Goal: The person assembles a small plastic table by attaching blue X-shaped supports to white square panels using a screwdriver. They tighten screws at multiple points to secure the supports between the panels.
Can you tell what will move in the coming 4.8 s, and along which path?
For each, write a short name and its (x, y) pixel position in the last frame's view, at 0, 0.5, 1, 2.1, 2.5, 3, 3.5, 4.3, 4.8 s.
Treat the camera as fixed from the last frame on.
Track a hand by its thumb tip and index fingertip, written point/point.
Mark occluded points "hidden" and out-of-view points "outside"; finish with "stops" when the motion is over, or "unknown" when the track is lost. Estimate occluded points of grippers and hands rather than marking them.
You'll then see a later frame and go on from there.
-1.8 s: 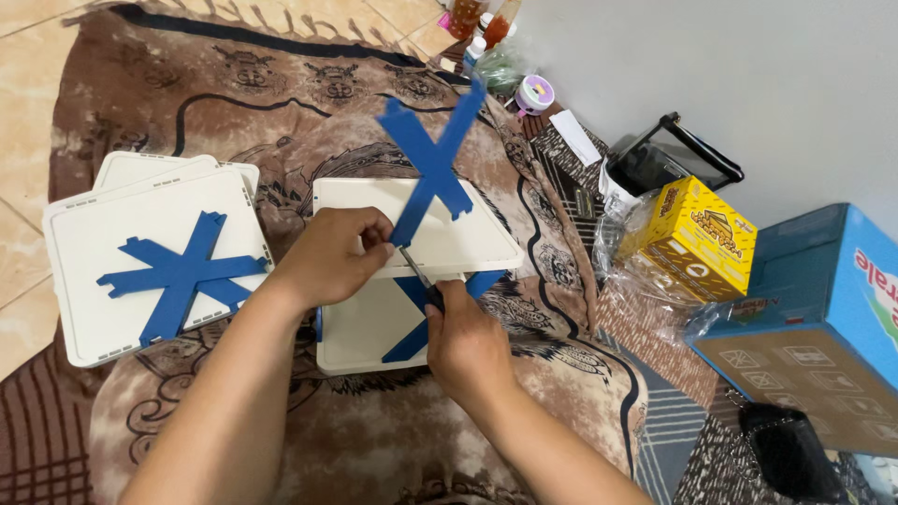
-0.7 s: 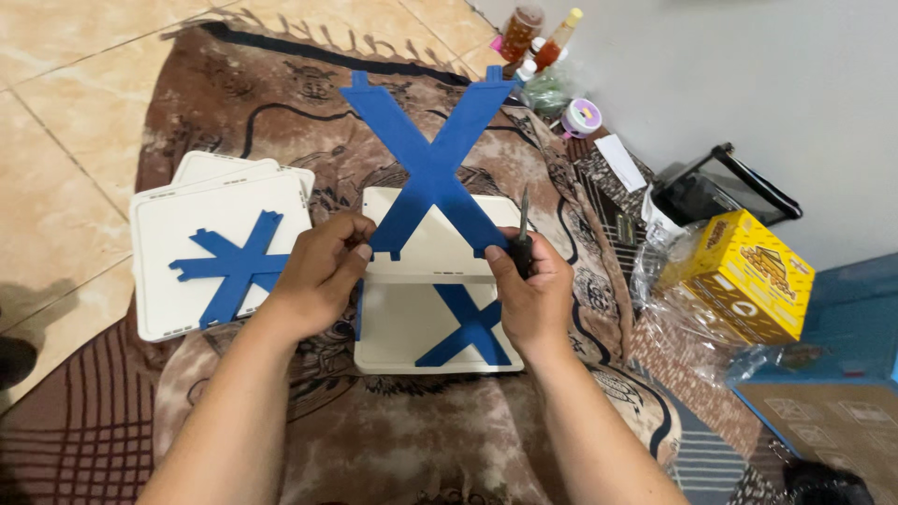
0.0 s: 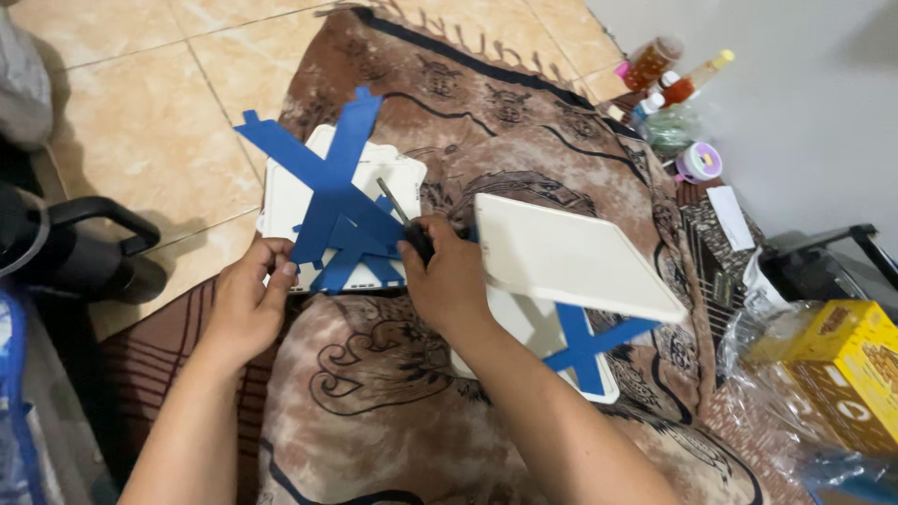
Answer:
blue X-shaped support: (333, 184) (352, 238) (359, 248) stops
black-handled screwdriver: (410, 226) (402, 256) (401, 273) (646, 329) (645, 318) (696, 331) (690, 331) (682, 328) (674, 327)
small white plastic table with blue supports: (561, 297) (561, 297) (561, 297) (591, 315) (586, 309) (571, 285) (566, 282) stops
left hand: (289, 263)/(293, 250) (310, 289)/(314, 268) (304, 301)/(303, 278) (575, 373)/(552, 346) (581, 347)/(568, 326) (581, 320)/(579, 294) (576, 323)/(567, 297) stops
right hand: (403, 244)/(417, 229) (394, 269)/(405, 257) (398, 285)/(405, 273) (622, 354)/(650, 310) (622, 341)/(655, 299) (691, 343)/(708, 314) (687, 345)/(692, 321) (686, 348)/(689, 320) (673, 340)/(675, 318)

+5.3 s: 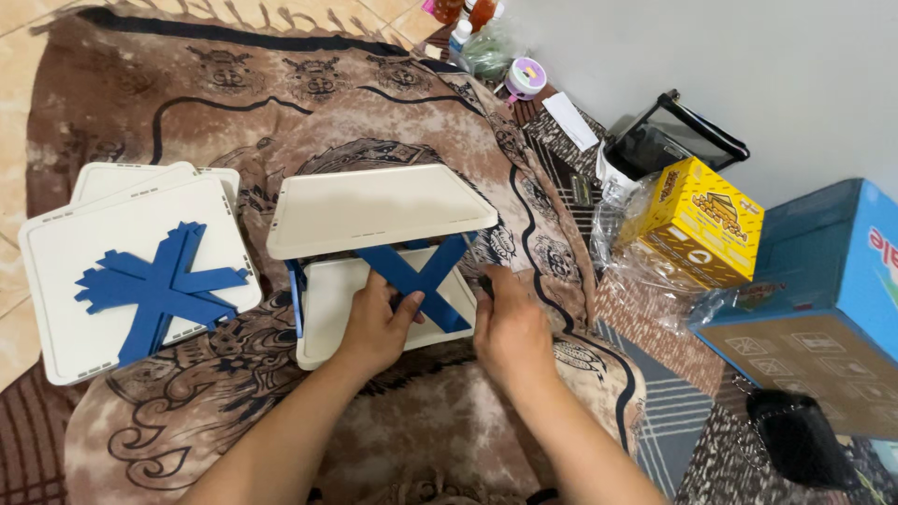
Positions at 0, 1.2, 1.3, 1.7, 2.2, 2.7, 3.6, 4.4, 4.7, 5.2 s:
black-handled screwdriver: (483, 279) (472, 276) (478, 275) (469, 271) (472, 284) (448, 297) (428, 297) stops
left hand: (419, 294)/(403, 269) (423, 296)/(410, 267) (422, 295)/(409, 268) (421, 293)/(406, 269) (421, 292)/(410, 270) (431, 305)/(421, 268) (412, 303)/(405, 291) (410, 299)/(402, 285) (409, 295)/(403, 281) (420, 324)/(413, 297)
right hand: (487, 296)/(487, 267) (470, 284)/(476, 258) (478, 286)/(480, 259) (465, 281)/(475, 254) (477, 298)/(476, 272) (457, 313)/(448, 286) (441, 319)/(429, 290) (438, 319)/(432, 293) (428, 318)/(425, 292) (439, 326)/(428, 290)

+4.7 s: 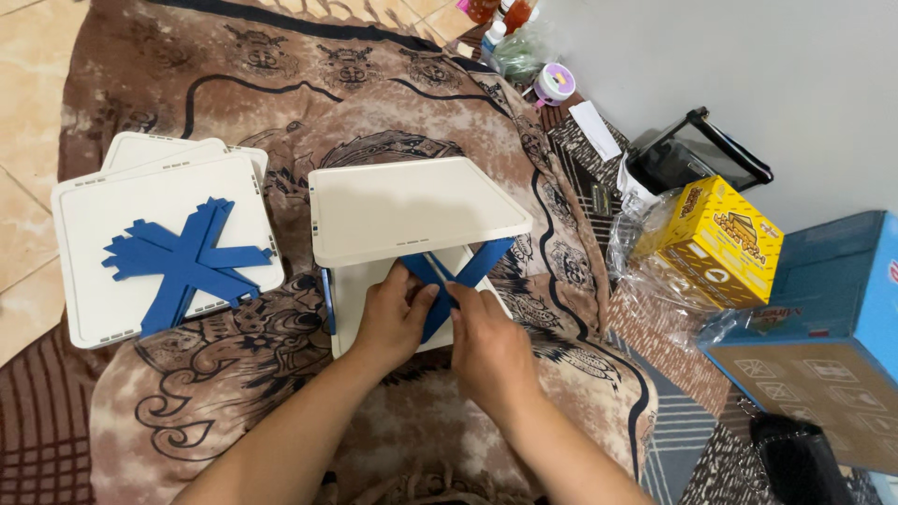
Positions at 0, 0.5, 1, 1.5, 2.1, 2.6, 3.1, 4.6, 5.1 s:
left hand: (432, 287)/(426, 273) (440, 317)/(435, 290) (445, 305)/(438, 291) (447, 306)/(438, 294) (447, 305)/(438, 291) (448, 308)/(439, 299) (446, 305)/(439, 292) stops
right hand: (454, 311)/(453, 285) (466, 319)/(458, 283) (475, 305)/(461, 265) (473, 312)/(460, 274) (468, 310)/(457, 271) (466, 305)/(456, 269) (462, 306)/(455, 271) (453, 302)/(450, 268) (443, 294)/(445, 260)

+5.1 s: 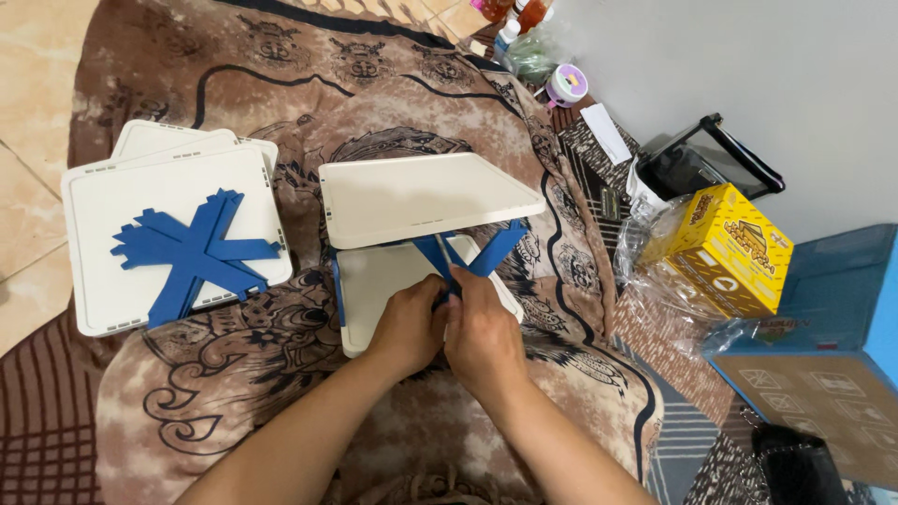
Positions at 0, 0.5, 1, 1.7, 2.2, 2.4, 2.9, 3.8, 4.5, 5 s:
black-handled screwdriver: (453, 276) (460, 272) (456, 272) (467, 288) (489, 280) (489, 277) (485, 267) (474, 285) (490, 293) (456, 299)
small white plastic table with blue supports: (427, 248) (426, 254) (427, 252) (427, 257) (424, 255) (425, 255) (429, 252) (427, 261) stops
left hand: (449, 305)/(444, 293) (451, 314)/(445, 301) (450, 310)/(444, 298) (451, 314)/(442, 293) (405, 316)/(400, 323) (266, 215)/(267, 207) (319, 216)/(329, 206) (396, 259)/(361, 233) (348, 241)/(341, 199) (320, 209)/(332, 200)
right hand: (453, 294)/(455, 261) (463, 284)/(457, 261) (457, 294)/(455, 266) (470, 303)/(477, 267) (491, 292)/(498, 263) (493, 290)/(496, 262) (487, 279)/(490, 251) (476, 295)/(469, 271) (495, 307)/(493, 281) (437, 314)/(464, 284)

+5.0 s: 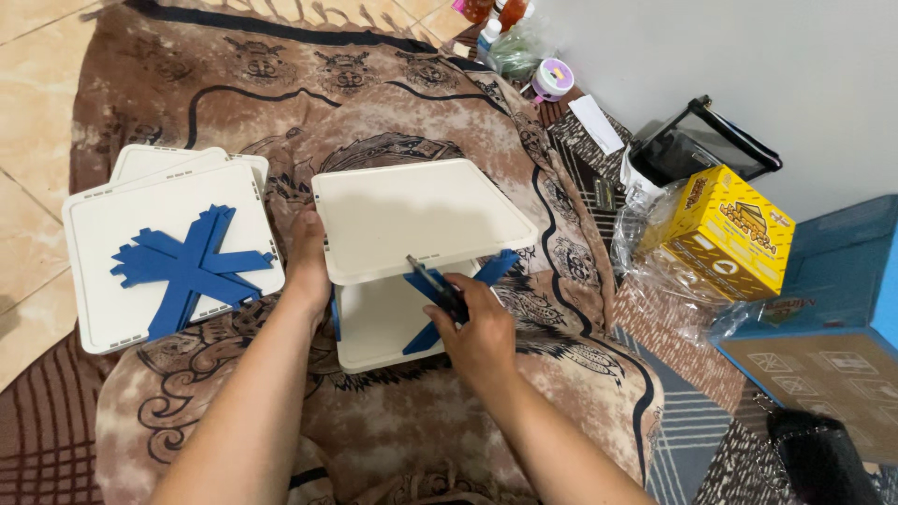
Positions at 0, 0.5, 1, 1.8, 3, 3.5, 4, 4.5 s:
black-handled screwdriver: (445, 292) (474, 258) (517, 225) (502, 266) (505, 257) (502, 268) (499, 276) (505, 269)
small white plastic table with blue supports: (418, 262) (414, 257) (410, 249) (401, 250) stops
left hand: (309, 211)/(323, 203) (324, 221)/(305, 198) (366, 251)/(373, 223) (395, 256)/(407, 243) (419, 277)/(383, 265) (427, 280)/(390, 255) (428, 275)/(393, 246) (426, 275)/(391, 245)
right hand: (427, 307)/(452, 277) (463, 268)/(484, 239) (511, 245)/(521, 211) (511, 288)/(512, 257) (513, 274)/(508, 246) (508, 285)/(509, 253) (499, 294)/(507, 261) (513, 287)/(513, 261)

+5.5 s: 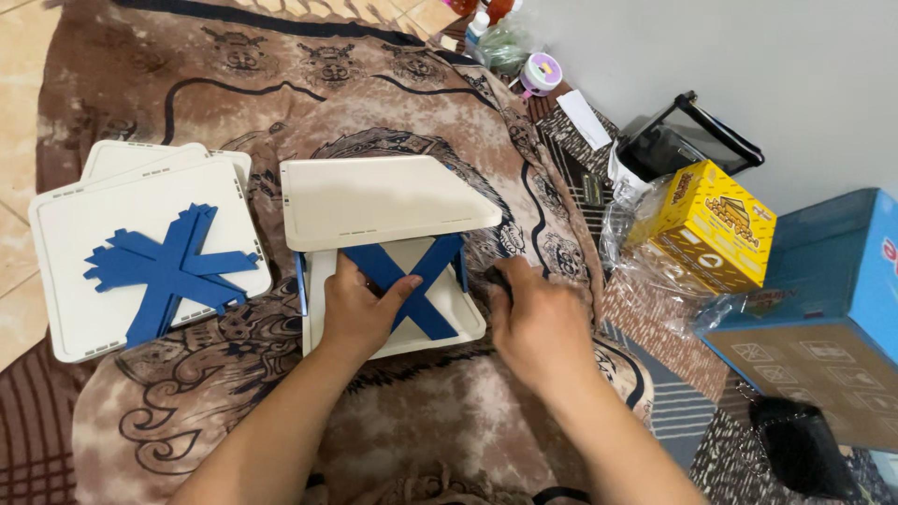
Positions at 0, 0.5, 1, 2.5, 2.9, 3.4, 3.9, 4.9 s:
black-handled screwdriver: (492, 274) (476, 284) (476, 273) (465, 266) (472, 263) (469, 261) (491, 262) (498, 279)
left hand: (415, 281)/(377, 250) (417, 278)/(378, 246) (415, 275)/(378, 250) (413, 273)/(376, 249) (412, 274)/(376, 245) (414, 273)/(378, 248) (414, 275)/(379, 248) (397, 262)/(377, 245)
right hand: (500, 292)/(503, 268) (477, 297)/(485, 273) (478, 288)/(483, 268) (469, 282)/(479, 259) (475, 278)/(482, 256) (472, 273)/(480, 252) (489, 271)/(498, 252) (503, 290)/(500, 266)

